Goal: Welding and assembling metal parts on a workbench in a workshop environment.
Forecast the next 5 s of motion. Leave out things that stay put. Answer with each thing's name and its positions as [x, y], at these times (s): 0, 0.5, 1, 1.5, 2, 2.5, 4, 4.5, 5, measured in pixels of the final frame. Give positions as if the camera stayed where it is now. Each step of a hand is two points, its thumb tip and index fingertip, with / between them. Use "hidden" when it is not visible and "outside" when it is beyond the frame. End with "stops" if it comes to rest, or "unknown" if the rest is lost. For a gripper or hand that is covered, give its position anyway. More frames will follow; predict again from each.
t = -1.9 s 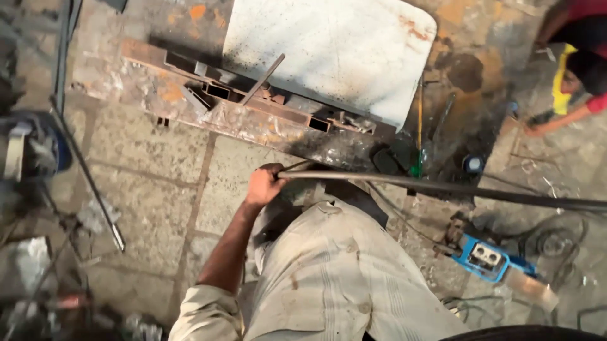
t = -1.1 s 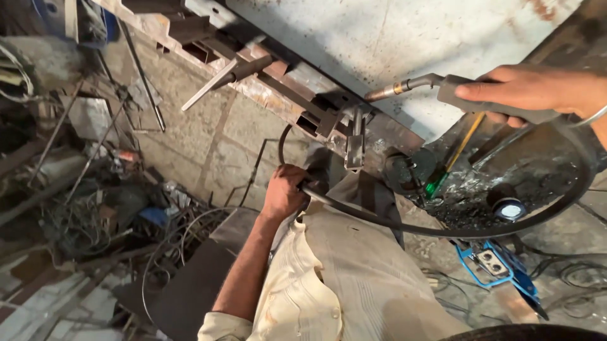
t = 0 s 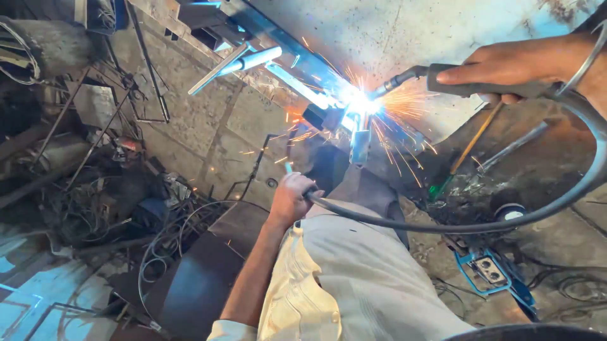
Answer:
MIG welding torch with black cable: [440, 78] [449, 74] [441, 83] [441, 85] [440, 90] [441, 97] [441, 123] [440, 129] [431, 145]
left hand: [323, 194]/[313, 192] [314, 191]/[321, 184] [322, 194]/[320, 188] [327, 195]/[316, 193] [327, 197]/[317, 192] [327, 200]/[317, 194] [322, 200]/[315, 194] [319, 200]/[312, 196] [314, 204]/[307, 200]
right hand: [441, 84]/[480, 97] [454, 83]/[495, 97] [444, 89]/[474, 101] [444, 92]/[479, 106] [444, 99]/[476, 113] [447, 106]/[473, 119] [446, 135]/[461, 148] [441, 146]/[448, 157] [431, 157]/[436, 167]

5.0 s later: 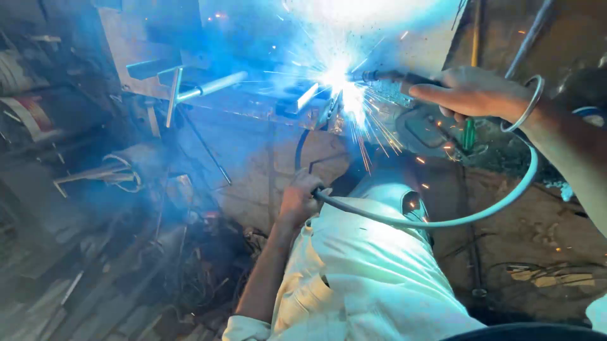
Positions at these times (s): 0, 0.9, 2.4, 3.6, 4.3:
MIG welding torch with black cable: [415, 84] [413, 107] [396, 125] [396, 133] [394, 133]
left hand: [329, 192]/[321, 191] [304, 206]/[303, 202] [293, 212]/[285, 209] [295, 218]/[289, 215] [299, 218]/[293, 217]
right hand: [416, 95]/[439, 106] [409, 124]/[423, 138] [392, 141]/[407, 159] [390, 146]/[403, 162] [390, 147]/[402, 161]

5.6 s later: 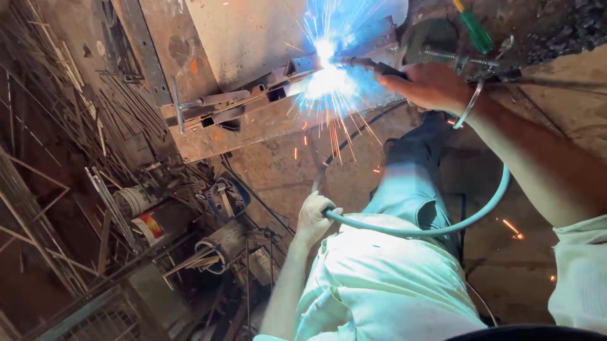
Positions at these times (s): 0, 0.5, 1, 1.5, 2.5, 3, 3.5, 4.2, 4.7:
MIG welding torch with black cable: [387, 71] [387, 75] [510, 55] outside [316, 138] [311, 130] stops
left hand: [341, 212]/[332, 211] [341, 212]/[332, 211] [334, 189]/[326, 189] [324, 167]/[320, 153] [301, 146]/[308, 136] [301, 138]/[311, 133] [297, 138]/[308, 138] [303, 138]/[310, 134] [301, 145]/[313, 132]
right hand: [384, 81]/[410, 98] [386, 87]/[408, 97] [498, 31]/[478, 40] outside [311, 153]/[307, 153] [301, 145]/[302, 148] stops

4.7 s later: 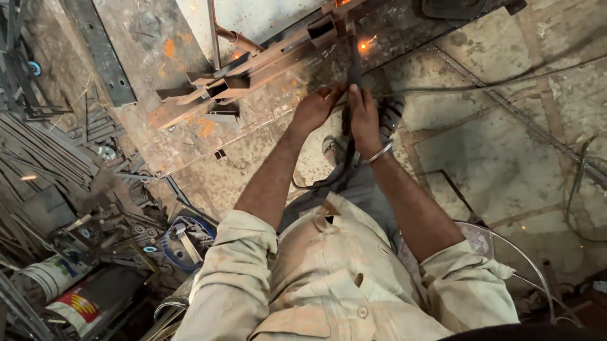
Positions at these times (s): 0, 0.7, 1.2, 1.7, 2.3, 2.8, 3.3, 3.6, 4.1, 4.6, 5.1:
MIG welding torch with black cable: [354, 72] [353, 69] [353, 69] [353, 65] [355, 64] [356, 67] [366, 68] [365, 68] [372, 81] [484, 68] [538, 69]
left hand: [343, 92]/[343, 87] [343, 85]/[340, 95] [341, 84]/[337, 97] [336, 84]/[340, 89] [344, 80]/[336, 97] [348, 80]/[340, 94] [352, 85]/[341, 92] [352, 88]/[341, 93] [351, 93]/[338, 98] [353, 168]/[352, 161] [347, 163]/[343, 153]
right hand: [355, 84]/[348, 97] [353, 84]/[345, 91] [353, 83]/[347, 95] [352, 87]/[347, 100] [356, 81]/[349, 93] [358, 81]/[350, 90] [369, 81]/[358, 91] [366, 81]/[355, 90] [378, 87]/[366, 98] [515, 71]/[461, 74] [587, 93]/[492, 86]

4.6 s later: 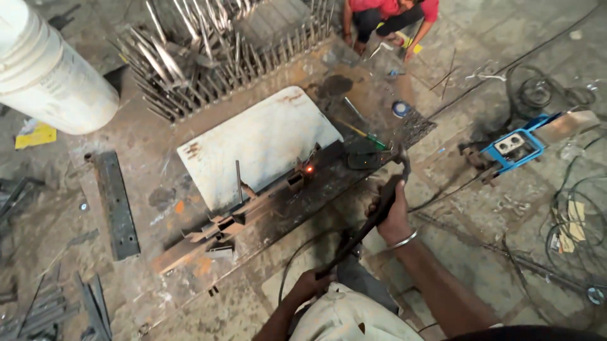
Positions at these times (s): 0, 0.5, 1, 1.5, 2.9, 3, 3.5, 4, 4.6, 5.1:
MIG welding torch with black cable: [392, 188] [412, 179] [464, 199] [373, 157] [285, 219] [279, 221] [303, 214] [325, 186] [321, 194] [359, 207]
long screwdriver with green handle and yellow shaft: [360, 134] [360, 134] [360, 134] [360, 134] [337, 132] [339, 130] [354, 102] [397, 106] [400, 108] [378, 161]
left hand: [333, 278]/[331, 274] [327, 271]/[322, 264] [337, 255]/[332, 249] [334, 222]/[330, 208] [294, 225]/[287, 225] [284, 227]/[277, 227] [287, 210]/[305, 212] [313, 178]/[328, 182] [309, 189]/[321, 194] [345, 198]/[349, 203]
right hand: [405, 184]/[380, 191] [429, 181]/[392, 188] [507, 191]/[448, 217] [400, 164]/[366, 163] [346, 138]/[352, 133] [346, 136]/[352, 131] [364, 116]/[363, 116] [410, 92]/[394, 84] [420, 104]/[402, 98] [402, 153]/[390, 154]

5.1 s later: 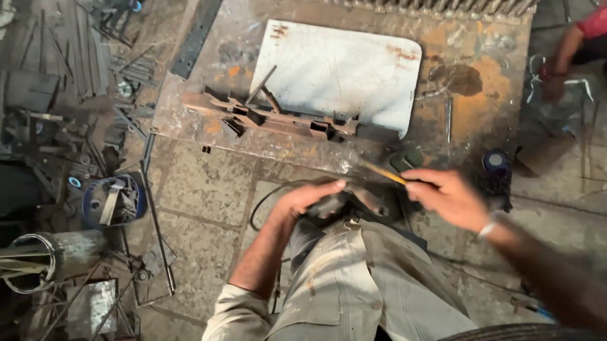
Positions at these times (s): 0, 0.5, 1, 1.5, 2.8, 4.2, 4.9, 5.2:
MIG welding torch with black cable: [341, 197] [318, 170] [325, 172] [330, 170] [323, 165] [339, 166] [345, 156] [346, 156]
long screwdriver with green handle and yellow shaft: [398, 179] [463, 184] [484, 173] [497, 176] [470, 201] [468, 221] [498, 180] [500, 177]
left hand: [335, 179]/[340, 187] [316, 153]/[325, 163] [323, 155]/[331, 166] [327, 156]/[327, 167] [320, 155]/[315, 167] [345, 154]/[343, 156] [348, 141]/[347, 149] [347, 143]/[348, 150]
right hand: [419, 193]/[411, 183] [473, 198]/[468, 178] [496, 189]/[500, 170] [517, 195]/[516, 178] [479, 208]/[475, 195] [477, 226]/[460, 206] [502, 196]/[507, 176] [511, 188]/[513, 169]

